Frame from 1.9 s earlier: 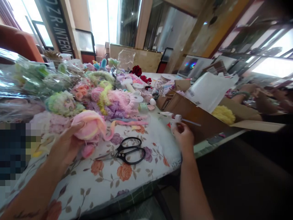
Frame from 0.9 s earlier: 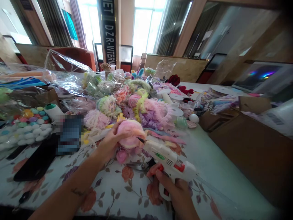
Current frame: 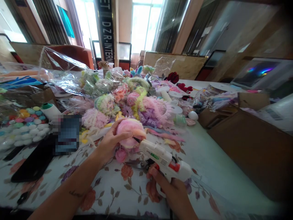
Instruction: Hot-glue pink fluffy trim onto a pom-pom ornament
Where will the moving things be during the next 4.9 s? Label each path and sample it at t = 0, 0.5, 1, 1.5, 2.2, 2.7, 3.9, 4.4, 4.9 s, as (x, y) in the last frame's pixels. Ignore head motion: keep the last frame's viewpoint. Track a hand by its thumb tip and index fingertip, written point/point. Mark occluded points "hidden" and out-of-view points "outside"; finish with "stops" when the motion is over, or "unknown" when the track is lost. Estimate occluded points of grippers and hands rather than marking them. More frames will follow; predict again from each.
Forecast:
white hot glue gun: (164, 161) (164, 161) (164, 161) (165, 160) (237, 162) (231, 145) (225, 145) stops
left hand: (132, 132)/(128, 119) (133, 132)/(128, 119) (133, 132)/(128, 121) (132, 133)/(127, 120) (130, 132)/(124, 117) (128, 129)/(123, 119) (133, 134)/(125, 122) (134, 134)/(130, 121) (133, 139)/(126, 119)
right hand: (151, 166)/(150, 176) (151, 166)/(149, 177) (152, 165)/(150, 178) (153, 163)/(150, 176) (208, 157)/(206, 159) (218, 147)/(220, 152) (134, 140)/(136, 127) (138, 135)/(139, 123) (135, 136)/(138, 125)

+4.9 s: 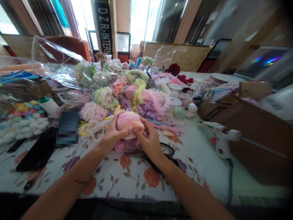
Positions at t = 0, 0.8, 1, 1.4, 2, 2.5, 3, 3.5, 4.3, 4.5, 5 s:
pink fluffy pom-pom ornament with trim: (130, 125) (129, 126) (129, 126) (129, 126) (130, 126) (129, 127) (130, 127) (129, 127) (132, 128) (131, 127) (130, 131)
left hand: (131, 130)/(124, 112) (130, 127)/(127, 112) (129, 127)/(125, 112) (130, 128)/(125, 114) (136, 131)/(128, 113) (119, 115)/(126, 113) (121, 115)/(127, 111) (120, 115)/(127, 113) (135, 133)/(132, 113) (136, 131)/(131, 116) (128, 123)/(129, 117)
right hand: (134, 128)/(136, 117) (132, 128)/(135, 117) (133, 128)/(135, 117) (133, 128)/(136, 117) (135, 127)/(136, 118) (139, 125)/(136, 118) (141, 125)/(138, 118) (136, 130)/(136, 118) (144, 121)/(139, 118) (139, 123)/(136, 118) (127, 141)/(134, 118)

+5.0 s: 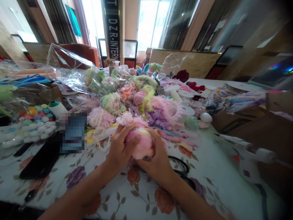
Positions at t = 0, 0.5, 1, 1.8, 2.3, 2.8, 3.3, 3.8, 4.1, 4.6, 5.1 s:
pink fluffy pom-pom ornament with trim: (140, 143) (152, 137) (154, 145) (155, 130) (142, 140) (142, 139) (144, 139) (136, 128) (133, 127) (137, 130) (138, 131)
left hand: (139, 134)/(139, 127) (117, 126)/(116, 118) (144, 159)/(150, 132) (145, 134)/(140, 125) (143, 137)/(136, 119) (144, 137)/(135, 121) (149, 144)/(138, 123) (134, 127)/(131, 117) (134, 127)/(128, 116) (136, 129)/(135, 131) (138, 133)/(134, 133)
right hand: (135, 153)/(144, 129) (146, 147)/(166, 126) (142, 155)/(168, 132) (148, 138)/(166, 123) (142, 156)/(157, 131) (146, 144)/(155, 128) (154, 136)/(155, 134) (143, 139)/(150, 134) (158, 135)/(154, 136) (149, 154)/(145, 145) (140, 150)/(134, 139)

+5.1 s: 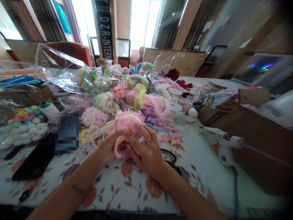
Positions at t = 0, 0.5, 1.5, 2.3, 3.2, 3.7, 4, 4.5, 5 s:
pink fluffy pom-pom ornament with trim: (130, 127) (129, 127) (134, 136) (126, 125) (128, 125) (125, 122) stops
black-handled scissors: (162, 163) (162, 163) (162, 163) (162, 163) (207, 186) (152, 163) (148, 158) stops
left hand: (129, 128)/(126, 130) (130, 132)/(128, 130) (138, 143)/(133, 124) (131, 136)/(129, 125) (130, 131)/(125, 129) (128, 129)/(125, 126) (127, 128)/(124, 123) (127, 128)/(125, 127) (126, 128)/(123, 126)
right hand: (132, 144)/(126, 134) (136, 145)/(134, 129) (147, 132)/(139, 119) (240, 155)/(241, 155) (202, 184)/(201, 180) (153, 158)/(150, 171) (152, 159)/(154, 173) (150, 158)/(153, 171) (150, 159)/(153, 171)

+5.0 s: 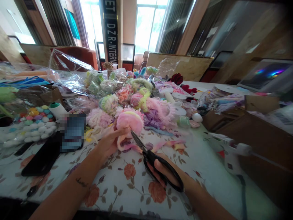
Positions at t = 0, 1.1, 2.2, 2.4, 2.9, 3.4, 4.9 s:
right hand: (154, 161)/(156, 174) (154, 161)/(156, 173) (152, 166)/(149, 169) (150, 166)/(152, 171) (151, 167)/(154, 172) (150, 168)/(155, 171) (149, 169)/(154, 171)

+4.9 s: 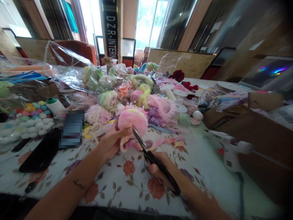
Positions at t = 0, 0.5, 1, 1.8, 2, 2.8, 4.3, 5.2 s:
pink fluffy pom-pom ornament with trim: (133, 122) (132, 121) (133, 123) (134, 123) (134, 123) (131, 121) (136, 129) (138, 129)
black-handled scissors: (152, 159) (153, 159) (153, 159) (154, 159) (155, 158) (148, 165) stops
right hand: (149, 167)/(154, 168) (151, 166)/(156, 169) (150, 167)/(156, 168) (151, 166)/(154, 167) (153, 167)/(156, 165) (134, 147)/(137, 146) (140, 138)/(142, 122) (143, 136)/(145, 124)

